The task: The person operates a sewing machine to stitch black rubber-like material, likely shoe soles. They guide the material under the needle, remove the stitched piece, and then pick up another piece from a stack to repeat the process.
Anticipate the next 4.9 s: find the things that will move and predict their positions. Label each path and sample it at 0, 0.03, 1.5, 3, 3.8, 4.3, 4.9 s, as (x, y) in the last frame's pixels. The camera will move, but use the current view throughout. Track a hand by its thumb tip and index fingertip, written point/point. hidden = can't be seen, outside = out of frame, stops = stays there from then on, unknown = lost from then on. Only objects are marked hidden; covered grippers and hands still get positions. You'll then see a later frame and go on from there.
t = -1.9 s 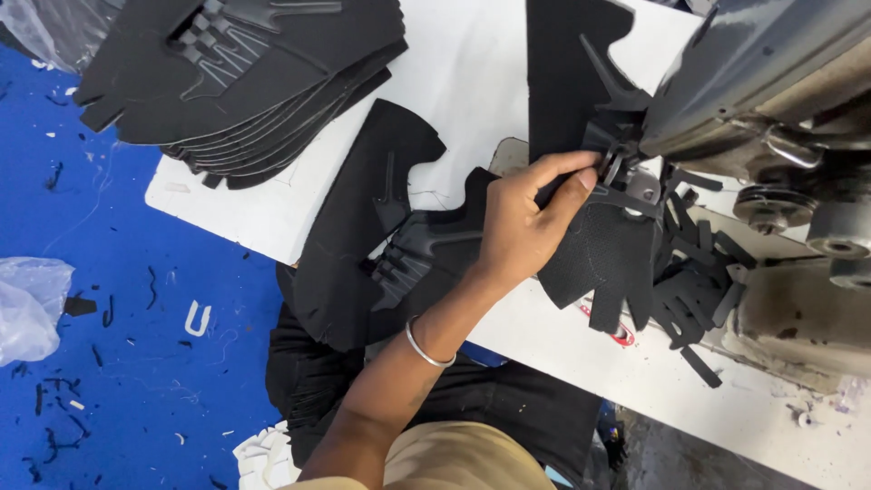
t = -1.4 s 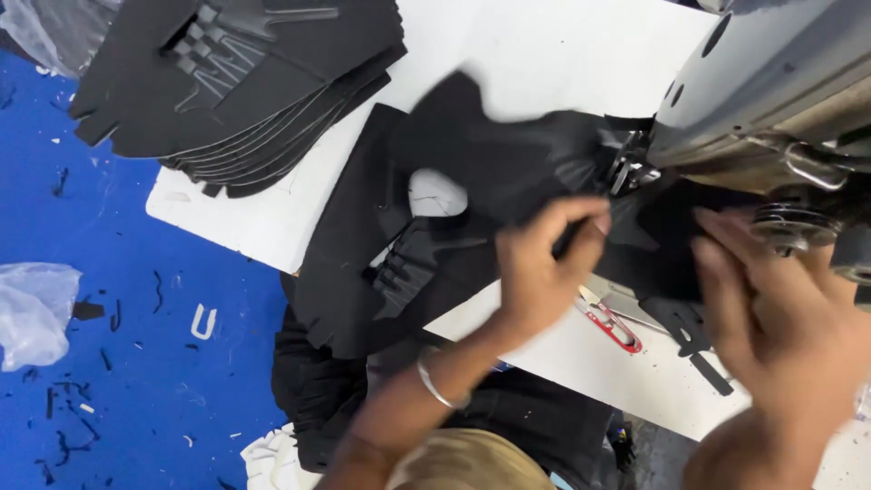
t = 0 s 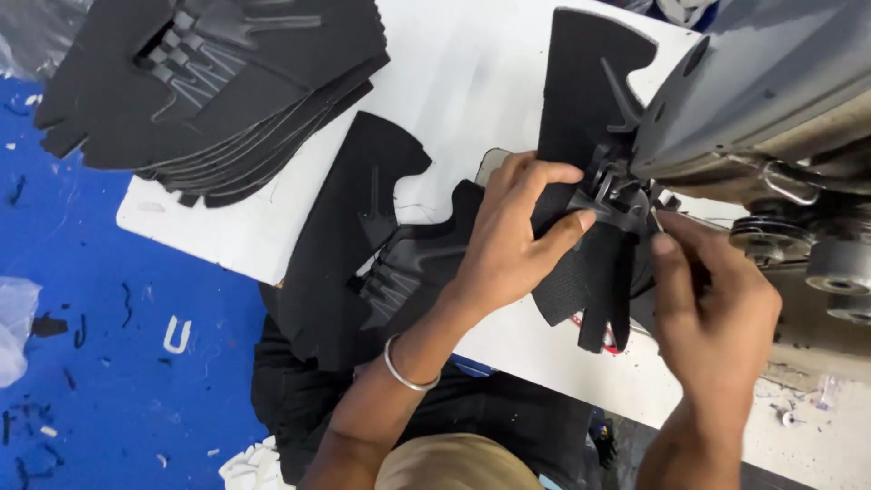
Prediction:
black shoe upper: (595, 184) (595, 185) (598, 189) (595, 177) (594, 179) (592, 181) (576, 180)
left hand: (592, 221)/(575, 175) (592, 221)/(575, 176) (604, 230)/(578, 164) (611, 212)/(578, 155) (604, 212)/(571, 160) (585, 209)/(576, 153) (574, 166)/(630, 127)
right hand: (657, 240)/(664, 217) (655, 236)/(661, 216) (639, 222)/(630, 227) (667, 218)/(657, 220) (664, 204)/(685, 178) (616, 210)/(622, 170) (581, 199)/(640, 169)

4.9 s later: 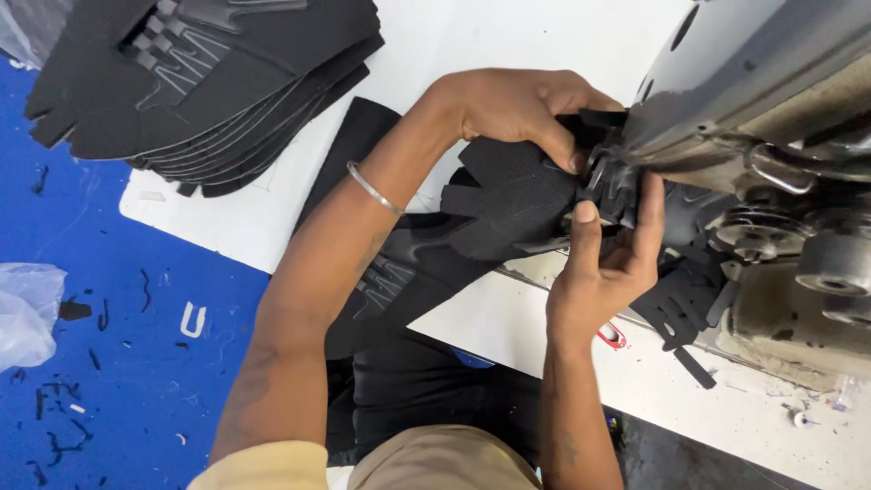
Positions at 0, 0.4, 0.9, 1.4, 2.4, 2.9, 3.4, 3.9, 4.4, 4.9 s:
black shoe upper: (578, 184) (570, 188) (614, 199) (604, 206) (573, 174) (616, 209) (628, 205) (583, 124) (573, 156) (573, 156)
black shoe upper: (388, 265) (388, 265) (388, 265) (388, 265) (388, 265) (388, 265) (388, 265) (388, 265) (407, 256) (402, 275)
left hand: (575, 170)/(635, 126) (584, 172)/(628, 152) (581, 210)/(606, 155) (571, 200)/(553, 138) (581, 216)/(566, 194) (581, 219)/(589, 168) (588, 202)/(602, 126) (555, 182)/(537, 116) (385, 254)/(320, 217) (379, 259)/(319, 220)
right hand: (583, 204)/(645, 171) (587, 203)/(658, 172) (653, 295)/(756, 265) (632, 276)/(671, 231) (687, 204)/(711, 171) (651, 270)/(664, 243) (635, 283)/(650, 254) (761, 226)/(771, 218) (694, 328)/(686, 284) (704, 357)/(712, 346)

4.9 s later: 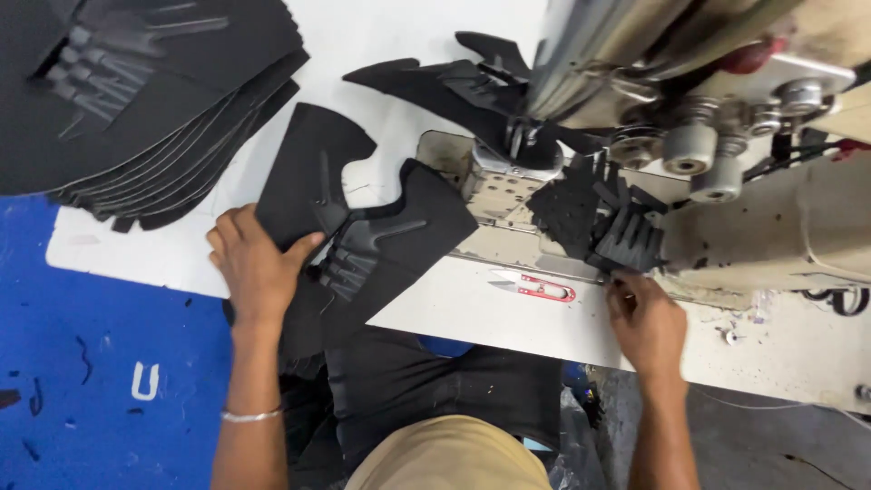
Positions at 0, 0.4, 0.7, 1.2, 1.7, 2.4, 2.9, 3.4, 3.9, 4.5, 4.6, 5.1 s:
black shoe upper: (340, 231) (267, 274) (307, 300) (317, 274) (302, 272) (312, 269) (312, 277) (274, 294) (324, 345) (487, 299) (488, 297) (519, 284)
grey pronged overlay piece: (629, 240) (628, 216) (569, 225) (420, 248) (364, 242) (364, 246) (363, 247) (353, 254) (419, 353) (506, 330) (508, 328) (499, 322)
left hand: (321, 239)/(255, 206) (221, 302)/(199, 258) (299, 268)/(279, 228) (325, 248)/(325, 241) (321, 240)/(321, 245) (336, 258)/(319, 254) (334, 257)/(316, 252) (319, 271)/(306, 257) (356, 371)/(362, 332) (465, 332)/(467, 296) (467, 328)/(470, 292) (492, 311)/(479, 247)
right hand: (624, 286)/(628, 275) (627, 269)/(617, 243) (696, 225)/(689, 225) (433, 224)/(430, 210) (364, 218)/(362, 214) (365, 222)/(369, 216) (362, 221)/(369, 214) (398, 226)/(393, 192) (485, 347)/(482, 281) (539, 342)/(550, 297) (540, 337)/(552, 292) (520, 334)/(537, 282)

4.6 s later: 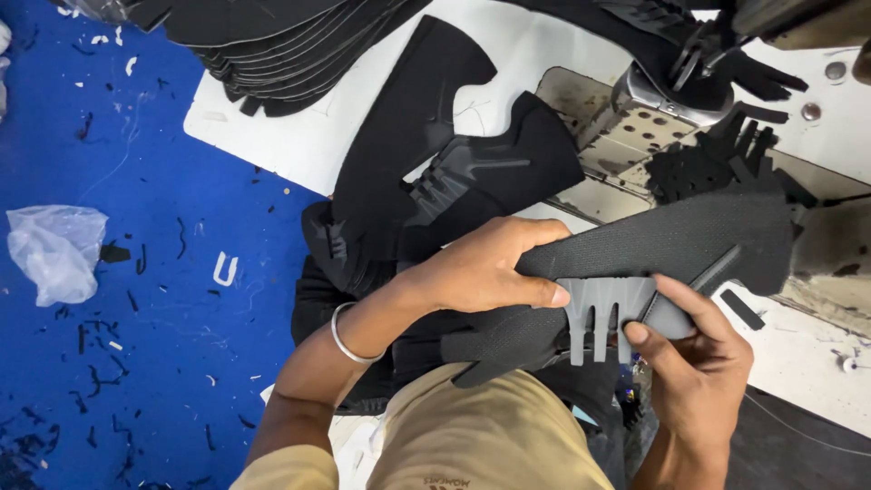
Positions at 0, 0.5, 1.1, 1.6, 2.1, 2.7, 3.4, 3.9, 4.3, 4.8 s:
black shoe upper: (619, 272) (642, 268) (629, 250) (618, 166) (602, 143) (598, 126) (617, 102) (625, 93) (628, 91) (622, 96)
grey pronged overlay piece: (602, 310) (591, 301) (573, 282) (577, 192) (592, 134) (598, 126) (624, 92) (626, 68) (614, 86) (612, 88)
left hand: (565, 301)/(572, 263) (590, 288)/(591, 215) (578, 267)/(592, 252) (595, 161)/(614, 157) (606, 109)/(629, 96) (617, 99)/(630, 78) (628, 142)/(643, 114) (636, 119)/(661, 95) (640, 128)/(659, 110) (632, 141)/(657, 118)
right hand: (633, 328)/(658, 282) (609, 319)/(642, 267) (589, 300)/(635, 248) (601, 215)/(658, 159) (620, 152)/(681, 100) (633, 140)/(689, 98) (632, 160)/(633, 152) (702, 140)/(721, 112) (673, 139)/(695, 106) (678, 140)/(700, 107)

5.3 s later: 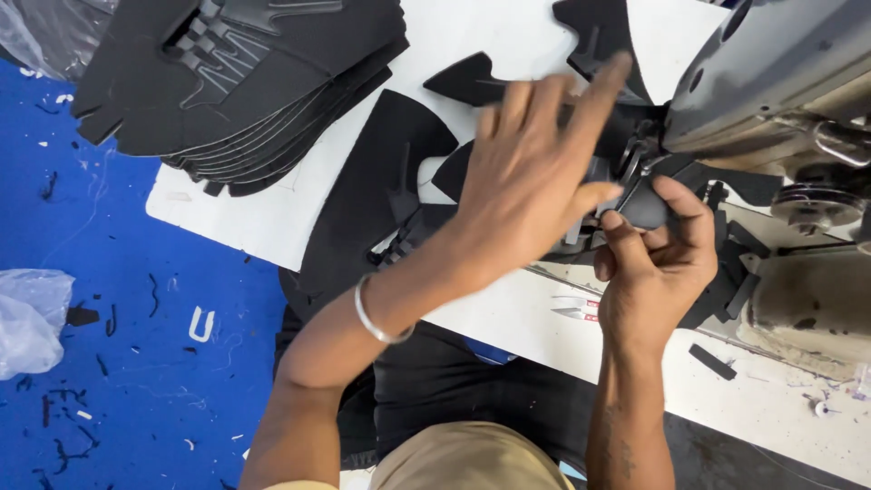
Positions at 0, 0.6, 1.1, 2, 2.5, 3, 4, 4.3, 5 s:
black shoe upper: (585, 54) (585, 54) (585, 54) (585, 54) (585, 54) (585, 54) (375, 66) (382, 63) hidden
black shoe upper: (599, 184) (588, 194) (590, 183) (604, 165) (595, 193) (598, 194) (615, 201) stops
grey pronged overlay piece: (592, 204) (584, 191) (591, 180) (624, 208) (623, 208) (627, 207) (639, 204) stops
red thread snips: (578, 308) (578, 308) (578, 308) (578, 308) (578, 308) (578, 308) (552, 285) (512, 183) (566, 264)
left hand: (609, 186)/(606, 96) (607, 175)/(602, 141) (602, 164)/(604, 136) (610, 172)/(613, 158) (609, 181)/(611, 164) (608, 177)/(609, 161) (513, 161)/(523, 141) (505, 152)/(516, 136) (566, 6)/outside
right hand: (614, 213)/(655, 187) (625, 194)/(669, 167) (628, 181)/(673, 158) (636, 274)/(729, 233) unknown

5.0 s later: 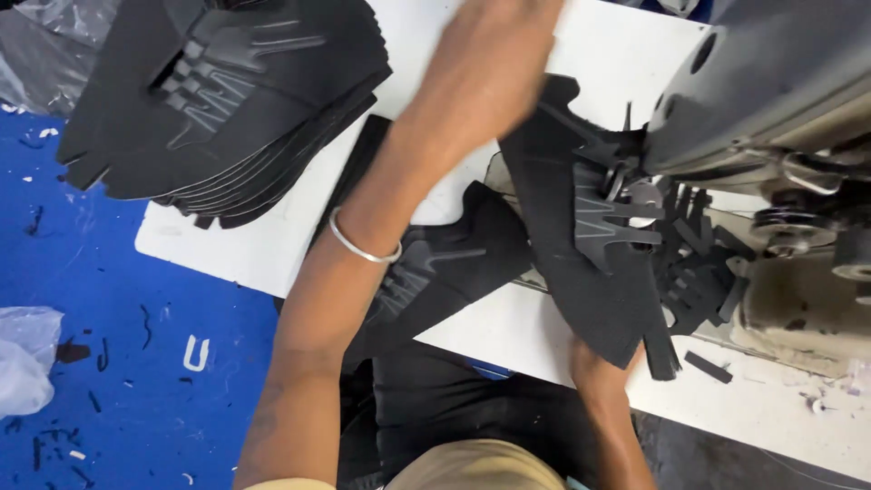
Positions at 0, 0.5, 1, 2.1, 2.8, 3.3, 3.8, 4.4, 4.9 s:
black shoe upper: (592, 225) (607, 232) (580, 238) (589, 225) (595, 228) (592, 228) (595, 228) stops
grey pronged overlay piece: (606, 218) (635, 215) (611, 219) (601, 227) (609, 227) (607, 231) (614, 231) (619, 227) (622, 225)
red thread snips: (551, 299) (592, 346) stops
left hand: (530, 39)/(552, 1) (602, 220)/(593, 198) (593, 210)/(583, 186) (595, 227)/(587, 177) (596, 224)/(590, 176) (598, 225)/(590, 176) (599, 225)/(593, 177) (608, 216)/(594, 171) (605, 215)/(588, 168)
right hand: (588, 313)/(590, 302) (744, 209)/(753, 182) (638, 230)/(645, 203) (632, 216)/(657, 221) (651, 215)/(666, 203) (636, 207)/(650, 204) (668, 213)/(670, 216) (659, 208)/(659, 215) (653, 205)/(659, 215)

